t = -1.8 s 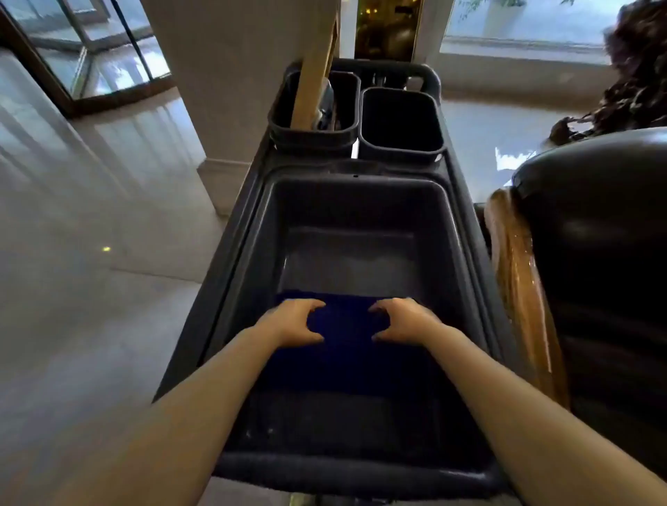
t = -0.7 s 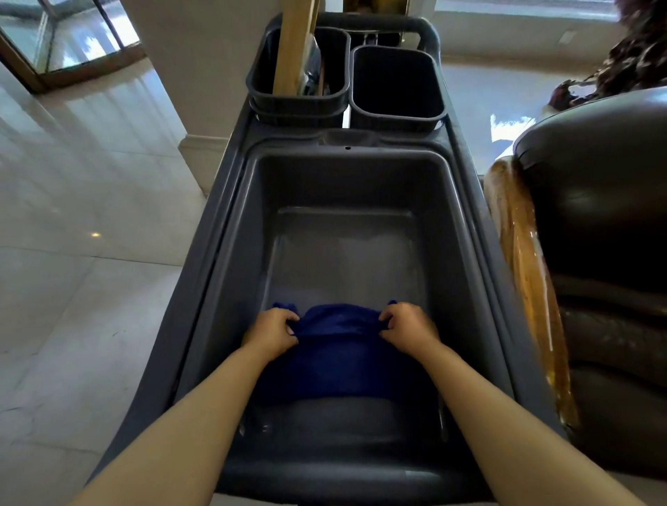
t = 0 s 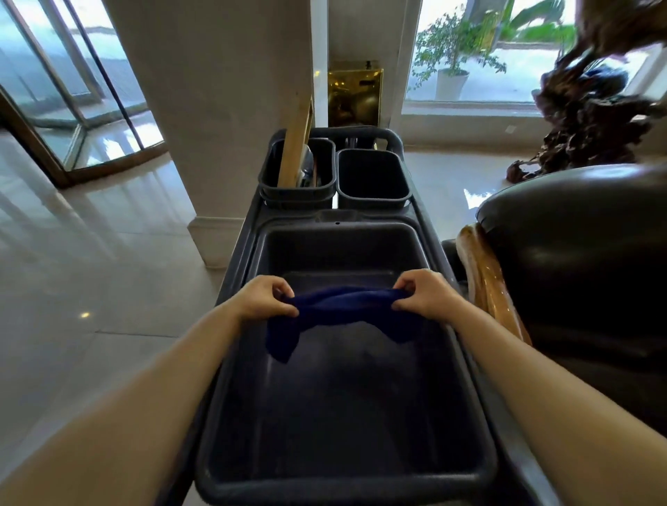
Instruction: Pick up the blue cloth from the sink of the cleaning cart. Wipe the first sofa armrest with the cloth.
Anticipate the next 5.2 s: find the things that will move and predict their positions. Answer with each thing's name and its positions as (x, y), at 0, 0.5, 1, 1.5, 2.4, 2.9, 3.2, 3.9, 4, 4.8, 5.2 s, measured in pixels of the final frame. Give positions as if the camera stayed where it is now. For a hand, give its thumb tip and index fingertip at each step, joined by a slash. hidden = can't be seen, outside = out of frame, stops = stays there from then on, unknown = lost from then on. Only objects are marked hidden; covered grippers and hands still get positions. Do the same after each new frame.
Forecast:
blue cloth: (344, 309) (466, 295) outside outside (550, 413) (542, 404) (548, 400) (518, 335) (516, 323) (490, 260) (492, 267)
left hand: (296, 318)/(293, 306) (389, 272)/(395, 257) outside (639, 426)/(652, 419) (495, 392)/(499, 383) (490, 366)/(480, 350) (541, 411)/(532, 387) (513, 341)/(502, 322) (511, 329)/(500, 312) (486, 264)/(480, 250) (487, 269)/(481, 249)
right hand: (393, 309)/(393, 299) (552, 284)/(552, 267) outside outside (578, 395)/(574, 387) (560, 373)/(558, 360) (549, 406)/(552, 382) (516, 338)/(520, 321) (514, 326)/(518, 309) (488, 260)/(492, 246) (491, 267)/(490, 248)

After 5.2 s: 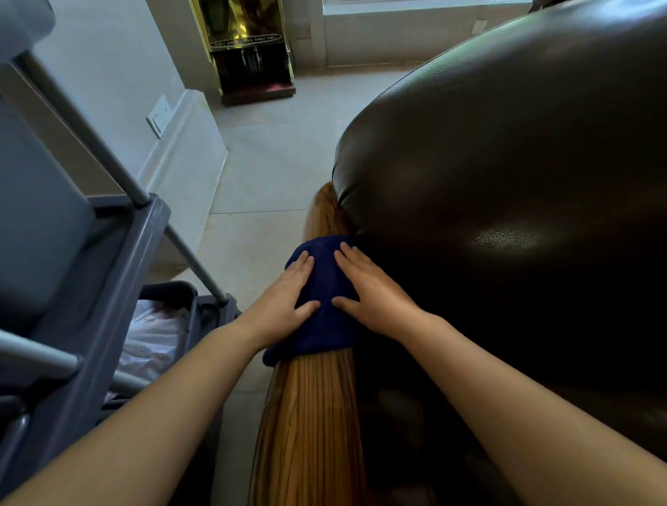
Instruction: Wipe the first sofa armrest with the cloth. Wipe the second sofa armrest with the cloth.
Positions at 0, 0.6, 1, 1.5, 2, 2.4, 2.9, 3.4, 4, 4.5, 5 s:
blue cloth: (324, 297) (311, 333) (332, 360) hidden hidden hidden hidden hidden outside outside outside
left hand: (319, 300)/(312, 250) (292, 324)/(295, 298) (287, 357)/(294, 335) unknown
right hand: (330, 295)/(335, 244) (330, 311)/(322, 295) (359, 340)/(342, 321) unknown

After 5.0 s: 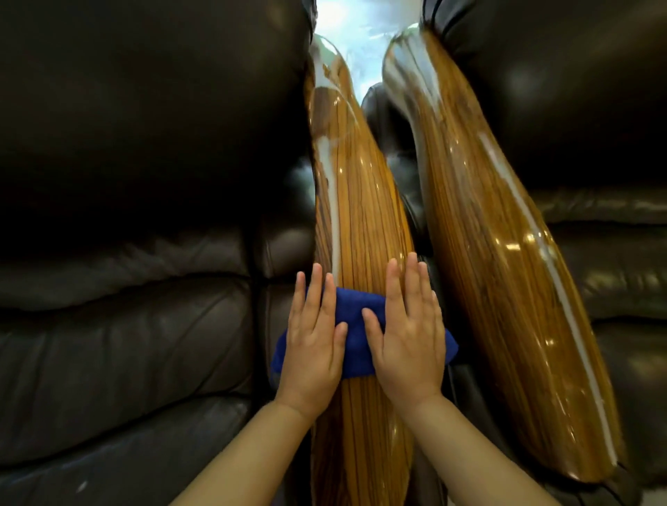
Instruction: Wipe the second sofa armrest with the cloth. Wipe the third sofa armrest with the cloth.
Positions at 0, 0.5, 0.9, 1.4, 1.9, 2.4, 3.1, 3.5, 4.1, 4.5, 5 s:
blue cloth: (356, 334) (350, 211) (343, 148) (346, 143) (343, 109) (347, 104) (376, 115) outside outside outside outside
left hand: (342, 321)/(330, 274) (337, 199)/(316, 157) (330, 153)/(293, 100) (327, 159)/(329, 115) (325, 118)/(331, 75) (330, 103)/(339, 83) (352, 115)/(359, 97) outside unknown
right hand: (369, 305)/(398, 261) (358, 183)/(385, 144) (355, 134)/(379, 81) (367, 154)/(363, 126) (354, 124)/(354, 95) (365, 116)/(358, 98) (403, 106)/(393, 99) outside unknown

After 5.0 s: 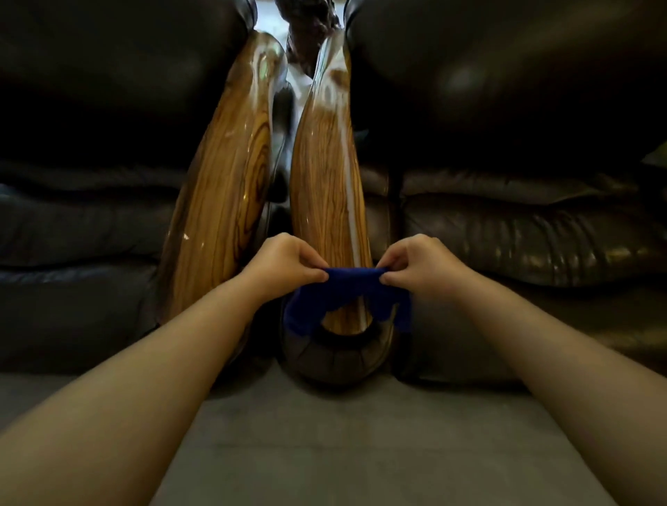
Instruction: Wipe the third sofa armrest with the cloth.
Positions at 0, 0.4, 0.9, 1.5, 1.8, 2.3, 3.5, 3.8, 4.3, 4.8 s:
blue cloth: (349, 289) (358, 321) (351, 313) (350, 301) (345, 289) (334, 215) (328, 86) (333, 87) stops
left hand: (327, 276)/(334, 270) (329, 296)/(336, 290) (332, 276)/(334, 273) (344, 309)/(337, 277) (338, 293)/(332, 261) (329, 216)/(321, 186) (325, 89)/(320, 57) (321, 90)/(323, 68) (331, 91)/(325, 64) (327, 85)/(324, 65)
right hand: (377, 278)/(371, 271) (389, 303)/(387, 295) (368, 273)/(364, 269) (357, 296)/(372, 264) (352, 282)/(363, 252) (341, 206)/(353, 176) (332, 83)/(347, 57) (343, 102)/(349, 75) (339, 90)/(344, 64) (341, 85)/(343, 70)

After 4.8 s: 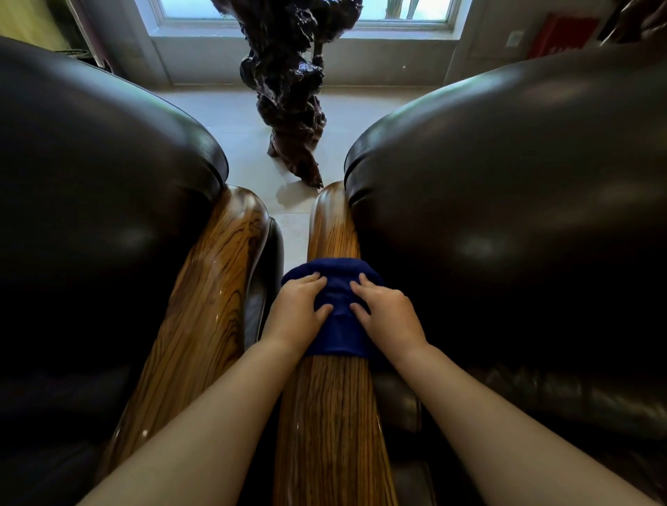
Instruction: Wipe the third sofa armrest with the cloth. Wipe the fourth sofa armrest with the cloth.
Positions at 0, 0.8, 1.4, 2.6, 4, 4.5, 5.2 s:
blue cloth: (341, 308) (343, 360) hidden hidden outside outside outside
left hand: (328, 299)/(322, 265) (311, 352)/(324, 334) unknown
right hand: (349, 299)/(350, 271) (369, 350)/(363, 334) unknown

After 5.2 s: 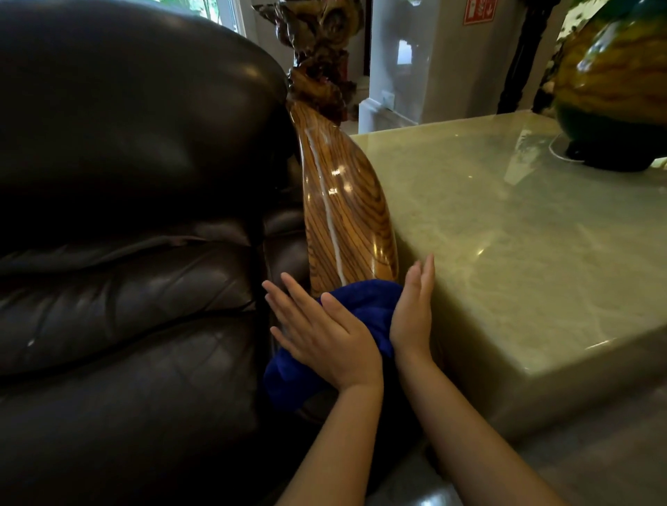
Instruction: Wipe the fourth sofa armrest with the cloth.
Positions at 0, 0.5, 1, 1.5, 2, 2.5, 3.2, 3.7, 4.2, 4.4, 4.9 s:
blue cloth: (370, 323) (356, 313) (358, 311) (357, 267) (338, 218) (335, 185) (322, 132) (316, 125) (314, 127) (314, 126) (323, 128)
left hand: (322, 295)/(285, 274) (324, 269)/(300, 231) (343, 297)/(292, 275) (343, 227)/(309, 189) (331, 202)/(330, 172) (329, 175)/(320, 150) (322, 142)/(304, 117) (310, 120)/(300, 108) (304, 111)/(301, 99) (300, 110)/(300, 99) (303, 113)/(309, 115)
right hand: (410, 264)/(431, 247) (367, 255)/(412, 230) (371, 267)/(414, 245) (353, 218)/(401, 190) (343, 196)/(355, 167) (342, 172)/(351, 142) (326, 127)/(332, 106) (320, 115)/(323, 109) (320, 115)/(319, 114) (321, 115)/(321, 115) (334, 113)/(329, 115)

